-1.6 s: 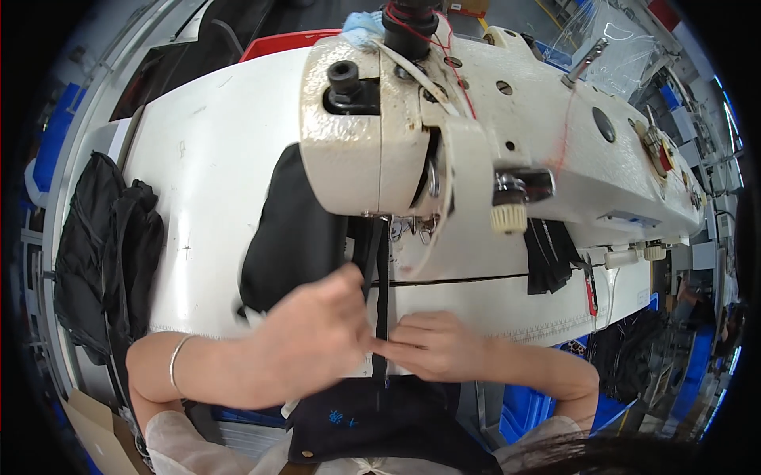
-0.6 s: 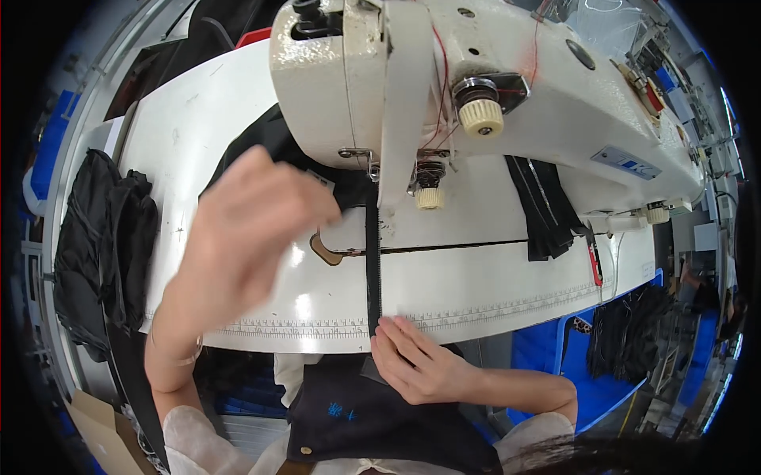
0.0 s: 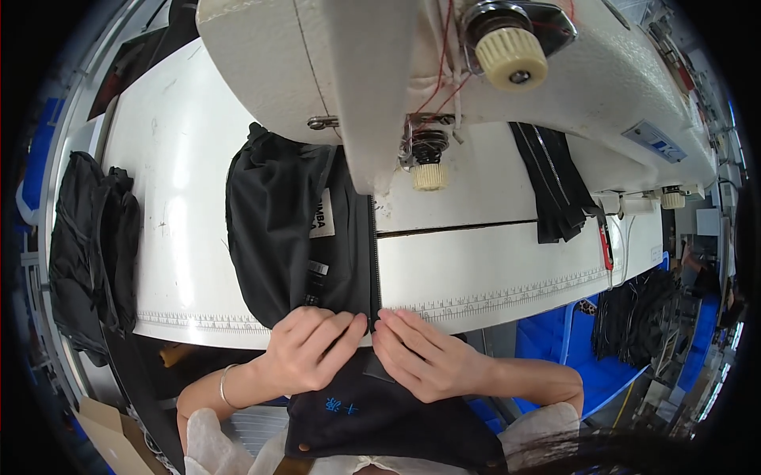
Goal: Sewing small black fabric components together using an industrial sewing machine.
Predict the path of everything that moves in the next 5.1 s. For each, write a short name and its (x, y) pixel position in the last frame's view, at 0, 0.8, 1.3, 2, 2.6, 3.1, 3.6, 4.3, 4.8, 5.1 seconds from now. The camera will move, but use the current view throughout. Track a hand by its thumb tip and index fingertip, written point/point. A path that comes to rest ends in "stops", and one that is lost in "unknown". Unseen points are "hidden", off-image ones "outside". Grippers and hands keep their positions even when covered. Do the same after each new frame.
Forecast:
black fabric pouch with white label: (295, 232) (300, 230) (303, 234) hidden hidden (373, 247) (319, 231) (235, 206) (189, 263) (199, 260)
black zipper tape: (373, 267) (374, 265) (376, 253) hidden hidden (411, 282) (416, 261) (354, 341) (331, 280) (348, 272)
left hand: (339, 341)/(358, 316) (349, 337)/(364, 314) (348, 334)/(364, 313) (327, 248)/(351, 224) (335, 241)/(360, 215) (326, 248)/(353, 217) (327, 211)/(339, 195) (306, 275)/(315, 260) (302, 250)/(276, 189) (320, 227)/(319, 203)
right hand: (399, 359)/(388, 335) (400, 363)/(390, 338) (404, 365)/(391, 337) (384, 262)/(374, 241) (408, 259)/(395, 234) (402, 246)/(395, 224) (388, 230)/(371, 206) (351, 331)/(347, 326) (327, 219)/(320, 226) (355, 257)/(338, 244)

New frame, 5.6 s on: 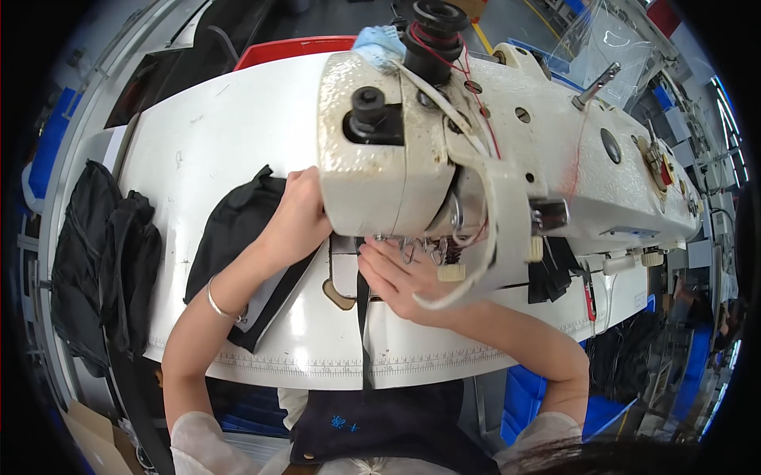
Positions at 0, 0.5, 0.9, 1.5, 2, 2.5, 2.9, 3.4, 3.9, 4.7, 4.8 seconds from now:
black fabric pouch with white label: (240, 243) (237, 240) (236, 252) (256, 250) (270, 252) (268, 232) (262, 238) (255, 223) (237, 221) (225, 238) (223, 237)
black zipper tape: (363, 311) (382, 321) (376, 323) (384, 345) (384, 345) (384, 345) (384, 345) (384, 303) (378, 321) (377, 332) (379, 330)
left hand: (349, 211)/(359, 192) (343, 229)/(352, 210) (329, 251)/(335, 227) (192, 260)/(209, 247) (198, 230)/(215, 208) (303, 275)/(293, 262) (301, 292)/(316, 261) (347, 254)/(361, 236) (337, 268)/(353, 250) (334, 279)/(348, 263) (334, 282)/(346, 258)
right hand: (390, 286)/(373, 265) (412, 296)/(381, 278) (409, 326)/(380, 301) (332, 308)/(320, 285) (321, 289)/(319, 272) (353, 262)/(338, 242) (349, 320)/(344, 307) (382, 384)/(350, 351) (390, 299)/(372, 275) (391, 317)/(379, 300) (395, 318)/(382, 302)

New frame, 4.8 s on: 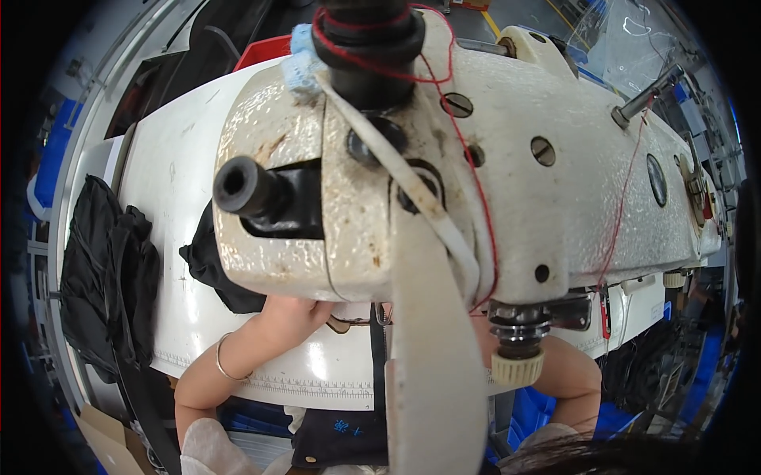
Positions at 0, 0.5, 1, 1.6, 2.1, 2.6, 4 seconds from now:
black fabric pouch with white label: (214, 259) (238, 315) (242, 317) (236, 305) (228, 293) (224, 251) (228, 246)
left hand: (331, 300)/(343, 277) (335, 312)/(352, 288) (339, 300)/(357, 279) (347, 315)/(360, 296) (347, 316)/(363, 299) (342, 297)/(363, 279) (349, 281)/(361, 268)
right hand: (397, 335)/(384, 318) (398, 332)/(392, 323) (400, 337)/(395, 328) (395, 340)/(380, 325) (396, 327)/(386, 311) (401, 313)/(387, 297) (412, 310)/(398, 295)

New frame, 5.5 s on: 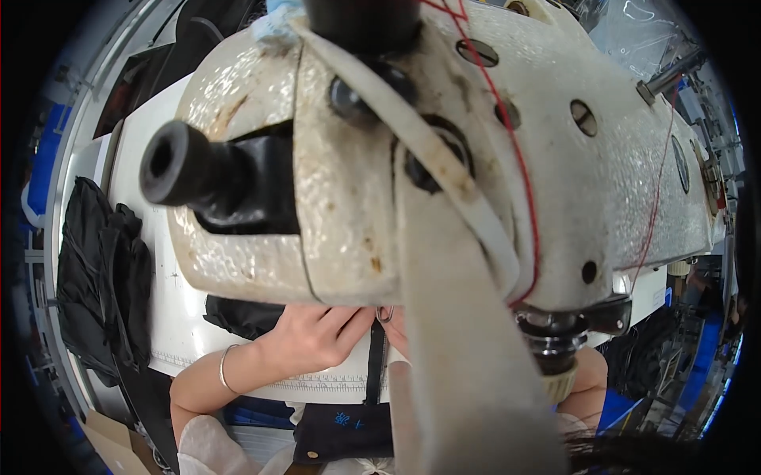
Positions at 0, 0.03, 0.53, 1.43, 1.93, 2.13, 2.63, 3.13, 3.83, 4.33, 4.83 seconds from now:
black fabric pouch with white label: (244, 315) (244, 315) (243, 311) (235, 295) (326, 311) (329, 311) (308, 319) (331, 308) (330, 310) (275, 288) (272, 296)
black zipper tape: (376, 356) (376, 357) (374, 349) (372, 336) (385, 300) (385, 310) (387, 302) (389, 314) (387, 304) hidden hidden
left hand: (349, 320)/(366, 305) (349, 320)/(366, 305) (340, 315)/(361, 300) (339, 292)/(361, 277) (350, 397)/(355, 386) (349, 398)/(357, 390) (273, 350)/(296, 333) (366, 381)/(374, 367) (365, 380)/(378, 364) (354, 305)/(374, 287) (350, 298)/(364, 284)
right hand: (407, 337)/(398, 323) (406, 337)/(396, 321) (402, 340)/(400, 323) (404, 316)/(402, 309) (412, 375)/(395, 359) (407, 377)/(393, 363) (411, 380)/(402, 369) (413, 381)/(403, 369) (419, 385)/(406, 368) (405, 314)/(387, 299) (401, 299)/(388, 285)

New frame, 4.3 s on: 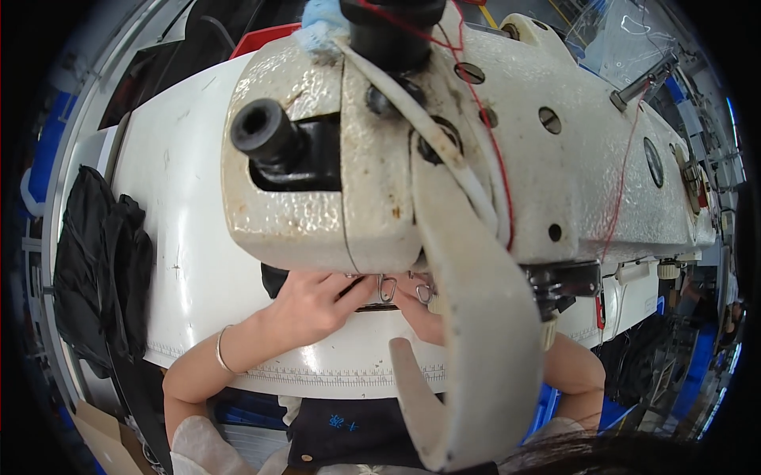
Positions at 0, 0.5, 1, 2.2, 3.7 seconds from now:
black fabric pouch with white label: (276, 280) (272, 288) hidden (271, 279) (319, 375)
left hand: (353, 300)/(373, 283) (349, 293)/(364, 280) (352, 292)/(371, 276) (345, 302)/(370, 284) (246, 355)/(230, 344)
right hand: (402, 311)/(385, 295) (398, 297)/(386, 283) (406, 298)/(401, 284) (404, 297)/(402, 286) (407, 380)/(420, 377)

